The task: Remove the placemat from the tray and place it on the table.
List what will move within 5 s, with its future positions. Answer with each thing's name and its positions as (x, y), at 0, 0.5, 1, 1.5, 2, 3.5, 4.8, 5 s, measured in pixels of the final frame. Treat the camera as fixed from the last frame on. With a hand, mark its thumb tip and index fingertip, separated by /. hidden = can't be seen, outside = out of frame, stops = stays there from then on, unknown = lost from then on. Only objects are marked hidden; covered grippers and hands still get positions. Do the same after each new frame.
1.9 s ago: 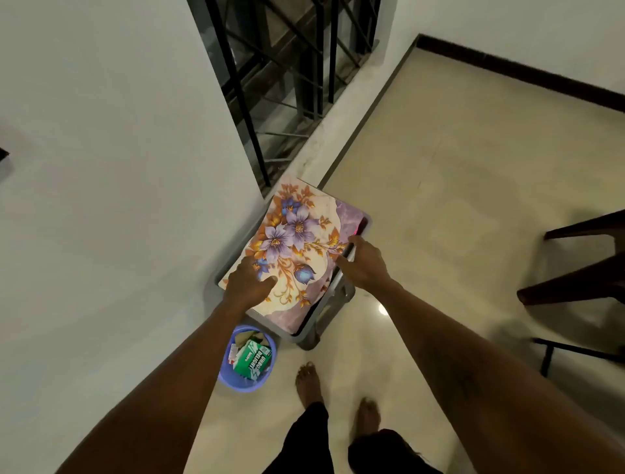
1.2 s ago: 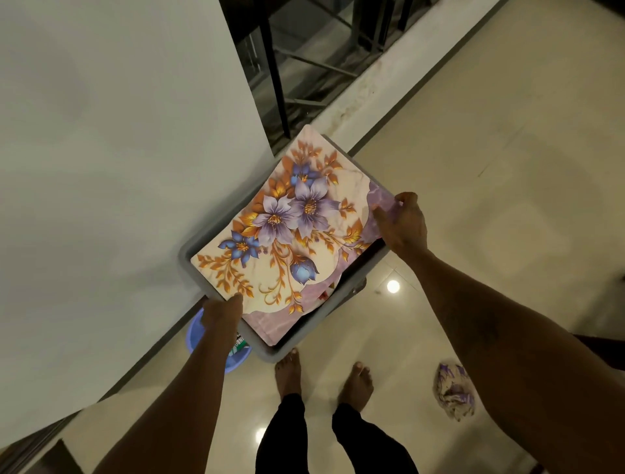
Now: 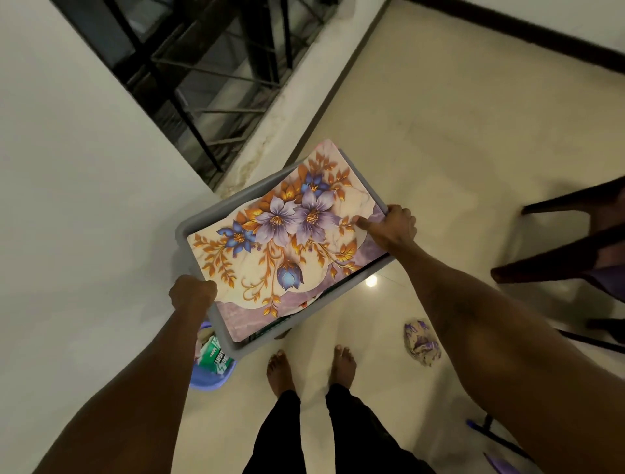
grey plastic tray: (288, 249) (372, 282) (478, 384) outside outside outside outside outside
floral placemat: (290, 239) (377, 270) (488, 380) outside outside outside outside outside
left hand: (215, 285)/(201, 290) (273, 266)/(259, 256) (381, 297)/(366, 285) (518, 407)/(498, 390) outside outside outside outside
right hand: (355, 216)/(387, 215) (479, 291)/(497, 303) outside outside outside outside outside outside

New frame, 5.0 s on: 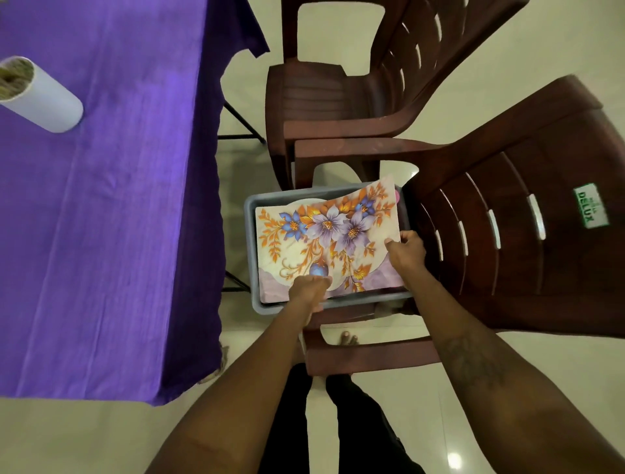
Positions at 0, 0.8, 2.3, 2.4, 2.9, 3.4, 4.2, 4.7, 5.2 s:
floral placemat: (329, 242) (322, 234) (59, 342) (87, 311) (103, 292) (132, 280) (133, 278) (107, 284) (107, 284)
left hand: (330, 279)/(322, 287) (295, 253)/(297, 244) outside outside outside outside outside outside outside
right hand: (389, 240)/(396, 235) (361, 235)/(357, 228) (122, 306)/(128, 305) (120, 295)/(119, 298) (116, 268)/(122, 285) (148, 272)/(158, 270) (137, 268)/(161, 273) (16, 268)/(27, 287) outside

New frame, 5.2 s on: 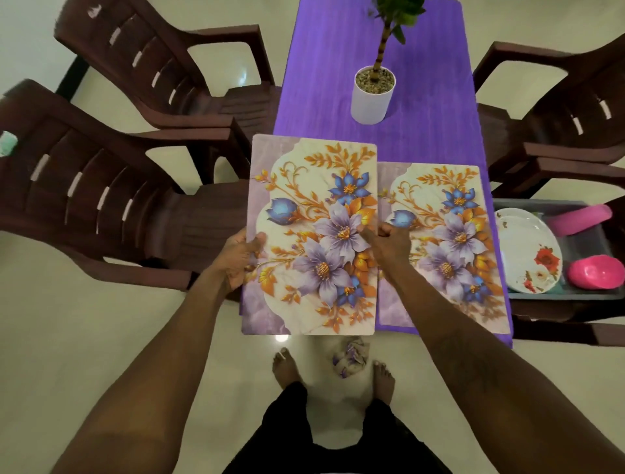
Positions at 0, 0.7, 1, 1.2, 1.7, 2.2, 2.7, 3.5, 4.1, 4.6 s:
floral placemat: (312, 235) (330, 238) (338, 243) (339, 243) (344, 234) (346, 234) (280, 167) stops
floral placemat: hidden (219, 229) (208, 216) (213, 210) (272, 230) (281, 227) (296, 233) (281, 208) (208, 195) (34, 174)
left hand: (264, 237)/(270, 234) (185, 215)/(193, 213) (156, 201)/(170, 196) (152, 192)/(166, 184) (221, 203)/(232, 198) (232, 206)/(240, 204) (244, 210)/(252, 209) (231, 192)/(237, 189) (149, 186)/(161, 184) outside
right hand: (359, 225)/(369, 232) (384, 213)/(376, 231) (389, 216)/(381, 229) (385, 216)/(378, 230) (363, 222)/(374, 219) (360, 226)/(373, 224) (370, 206)/(360, 224) (333, 210)/(343, 204) (273, 180)/(274, 185) (96, 145)/(102, 150)

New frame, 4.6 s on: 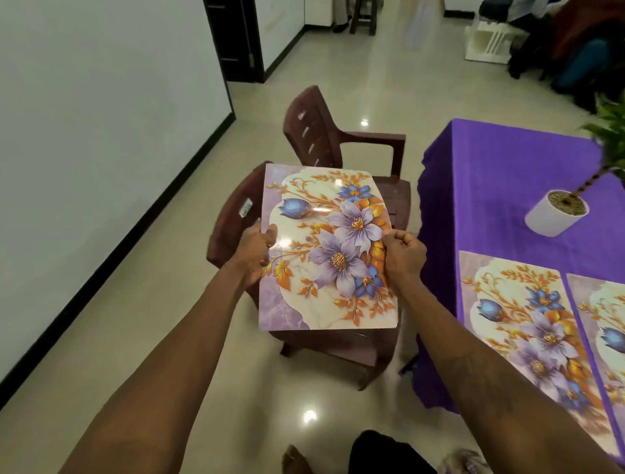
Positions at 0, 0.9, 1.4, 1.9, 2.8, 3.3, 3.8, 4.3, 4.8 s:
floral placemat: (327, 246) (273, 155) (271, 132) (280, 98) (332, 73) (372, 79) (413, 80) (467, 87) (511, 123)
left hand: (271, 226)/(280, 221) (241, 135)/(248, 139) (259, 106)/(266, 112) (276, 74)/(282, 80) (344, 53)/(346, 59) (390, 62)/(390, 70) (440, 63)/(438, 73) (502, 70)/(501, 78) (558, 106)/(562, 112)
right hand: (383, 231)/(382, 235) (314, 151)/(314, 156) (302, 134)/(300, 136) (303, 97)/(302, 100) (342, 74)/(342, 78) (373, 79)/(370, 87) (405, 84)/(403, 89) (448, 94)/(446, 101) (489, 122)/(485, 127)

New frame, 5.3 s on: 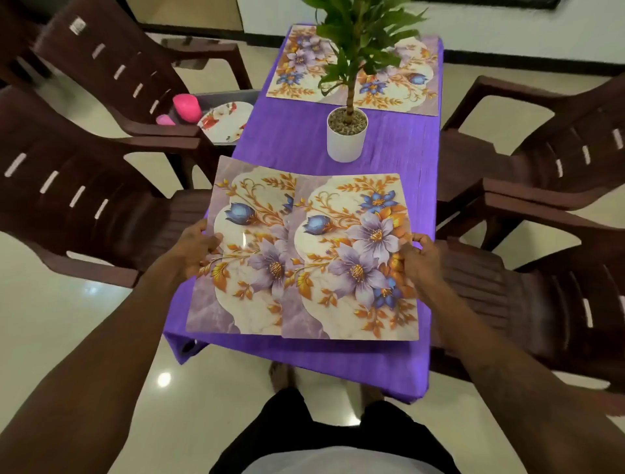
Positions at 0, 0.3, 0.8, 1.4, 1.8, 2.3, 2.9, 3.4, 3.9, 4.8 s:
floral placemat: (352, 256) (365, 269) (380, 275) (377, 277) (372, 275) (375, 275) (378, 279) (377, 277) (379, 277) (385, 257)
left hand: (220, 238)/(226, 228) (202, 238)/(206, 234) (205, 242)/(208, 238) (208, 237)/(199, 241) (214, 239)/(199, 241) (262, 273)/(251, 236) (261, 271)/(250, 234) (259, 269)/(250, 235) (260, 272)/(249, 235) (262, 267)/(255, 234)
right hand: (404, 239)/(404, 240) (406, 263)/(408, 267) (416, 265)/(420, 273) (421, 273)/(419, 281) (407, 277)/(418, 277) (351, 283)/(374, 261) (353, 286)/(373, 264) (351, 284)/(373, 264) (352, 286)/(372, 265) (347, 285)/(368, 269)

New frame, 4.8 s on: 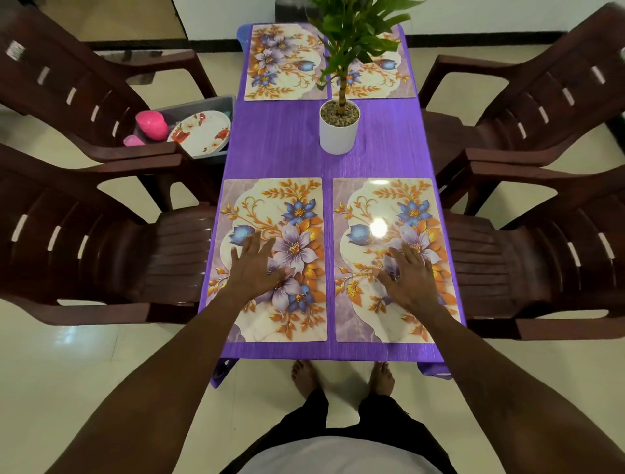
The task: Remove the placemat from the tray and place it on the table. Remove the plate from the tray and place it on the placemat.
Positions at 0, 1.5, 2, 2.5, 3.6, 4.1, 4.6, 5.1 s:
left hand: (289, 270)/(271, 239) (287, 323)/(259, 291) (114, 355)/(95, 325) (4, 304)/outside outside outside (18, 53)/(42, 37) (52, 22)/(78, 18)
right hand: (378, 271)/(391, 251) (329, 317)/(328, 286) (148, 339)/(156, 305) (36, 289)/(56, 263) outside outside (31, 66)/(54, 71) (68, 38)/(85, 48)

